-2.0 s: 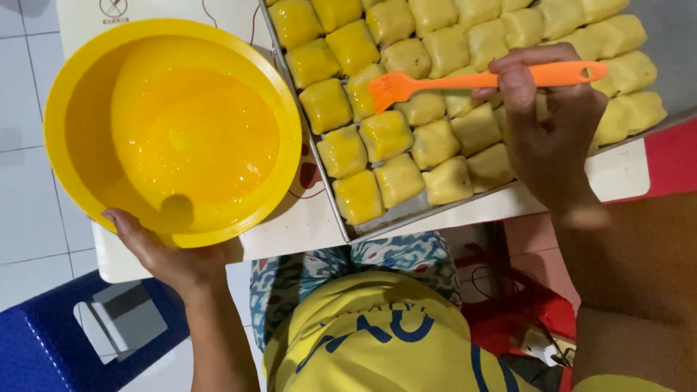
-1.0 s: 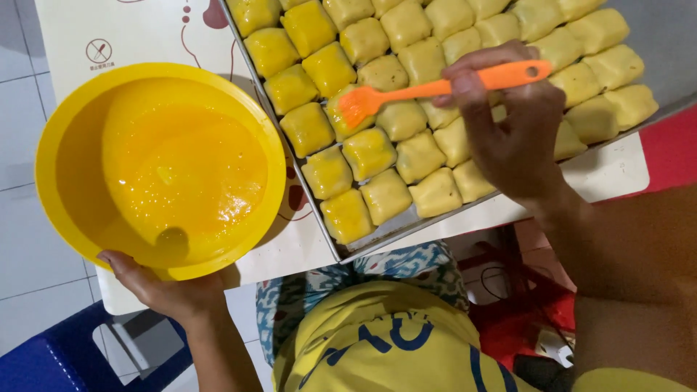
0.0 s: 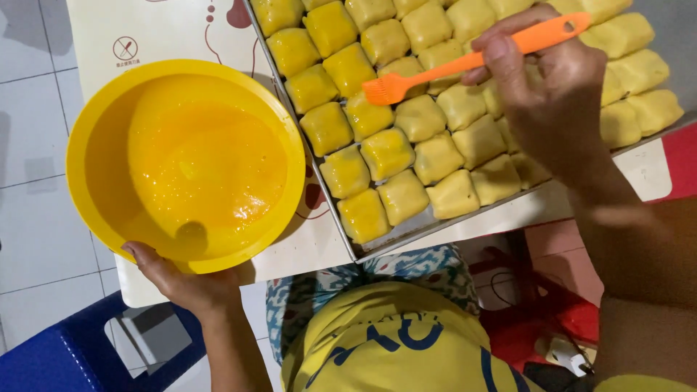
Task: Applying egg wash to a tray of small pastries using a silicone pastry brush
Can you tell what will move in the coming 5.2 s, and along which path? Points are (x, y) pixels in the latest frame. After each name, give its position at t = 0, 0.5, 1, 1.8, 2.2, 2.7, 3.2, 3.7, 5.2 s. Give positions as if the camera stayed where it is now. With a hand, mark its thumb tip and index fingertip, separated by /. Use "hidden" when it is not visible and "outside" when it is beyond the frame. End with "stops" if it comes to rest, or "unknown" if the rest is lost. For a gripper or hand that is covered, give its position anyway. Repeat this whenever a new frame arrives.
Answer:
yellow plastic bowl: (185, 166) (186, 163) (252, 191) (264, 171) (230, 176) (223, 177) (226, 176) (224, 179) (220, 180)
orange silicone pastry brush: (470, 61) (538, 108) (408, 235) (534, 145) (547, 183) (545, 190) (521, 211) (560, 196) (520, 160)
left hand: (129, 246)/(122, 208) (125, 244)/(120, 206) (173, 258)/(168, 205) (191, 240)/(186, 195) (161, 252)/(155, 207) (155, 252)/(151, 206) (158, 251)/(151, 210) (156, 255)/(150, 212) (152, 257)/(148, 214)
right hand: (496, 32)/(486, 46) (574, 82)/(548, 101) (422, 253)/(409, 232) (600, 127)/(577, 135) (581, 169)/(563, 173) (590, 179)/(564, 184) (553, 201)/(536, 199) (601, 188)/(577, 191) (554, 138)/(537, 152)

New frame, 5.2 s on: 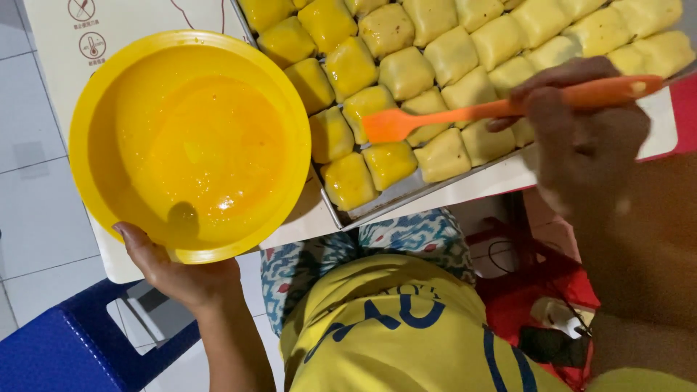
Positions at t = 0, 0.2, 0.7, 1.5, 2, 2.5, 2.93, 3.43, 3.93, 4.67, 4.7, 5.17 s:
yellow plastic bowl: (191, 146) (186, 151) (180, 155) (187, 131) (171, 69) outside outside outside outside outside outside outside
orange silicone pastry brush: (509, 108) (526, 77) (423, 45) (471, 12) outside outside outside outside outside outside outside outside
left hand: (121, 227)/(116, 184) (117, 233)/(110, 190) (113, 238)/(106, 198) (118, 215)/(111, 177) (88, 147)/(88, 105) outside outside outside outside outside outside (75, 3)/outside
right hand: (545, 79)/(528, 97) (550, 51)/(530, 67) (447, 20)/(435, 35) outside/(460, 17) outside outside outside outside outside outside outside outside

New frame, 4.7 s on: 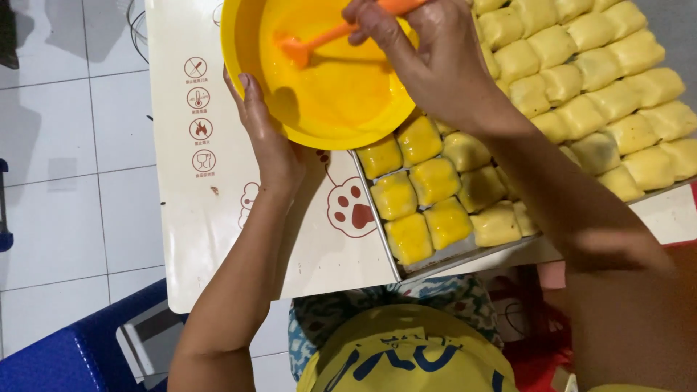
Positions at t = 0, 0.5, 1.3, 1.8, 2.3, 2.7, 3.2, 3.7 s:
yellow plastic bowl: (325, 51) (315, 47) (311, 45) outside (246, 18) (253, 4) (220, 9) (219, 7)
orange silicone pastry brush: (348, 28) (372, 30) (442, 28) (446, 5) (425, 4) outside outside outside
left hand: (244, 79)/(234, 49) (235, 81)/(223, 59) (230, 87)/(237, 58) (214, 41)/(193, 40) (164, 73)/(145, 76) (183, 59)/(186, 30) (160, 65)/(147, 60) (157, 63)/(142, 53)
right hand: (369, 9)/(358, 20) (384, 13)/(375, 16) outside/(487, 19) outside outside outside outside outside

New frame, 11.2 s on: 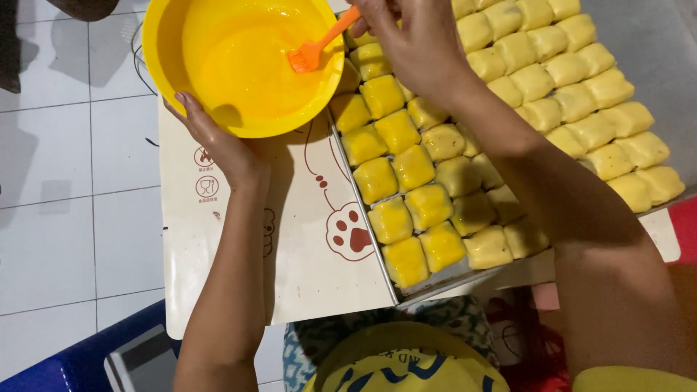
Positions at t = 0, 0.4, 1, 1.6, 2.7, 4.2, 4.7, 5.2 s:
yellow plastic bowl: (244, 46) (253, 48) (250, 51) (247, 50) (244, 50) (250, 50) (265, 55) (270, 54)
orange silicone pastry brush: (343, 24) (350, 11) (466, 20) (476, 9) (423, 17) hidden (390, 27) (351, 26)
left hand: (183, 99)/(164, 90) (192, 101)/(173, 98) (186, 102)/(172, 94) (184, 101)/(168, 96) (185, 101)/(168, 91) (187, 97)/(171, 95) (201, 100)/(196, 74) (205, 101)/(191, 90)
right hand: outside/(361, 12) outside outside/(511, 1) outside/(508, 9) outside/(451, 9) unknown

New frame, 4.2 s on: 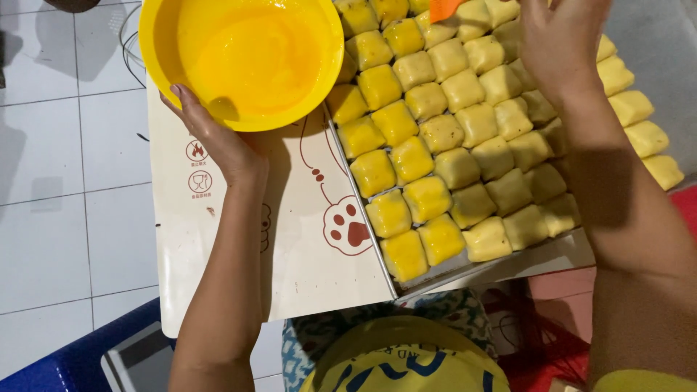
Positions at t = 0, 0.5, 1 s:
yellow plastic bowl: (242, 40) (258, 46) (263, 45)
orange silicone pastry brush: hidden (387, 15) (347, 15)
left hand: (177, 91)/(161, 89) (192, 93)/(187, 67) (196, 95)/(181, 83)

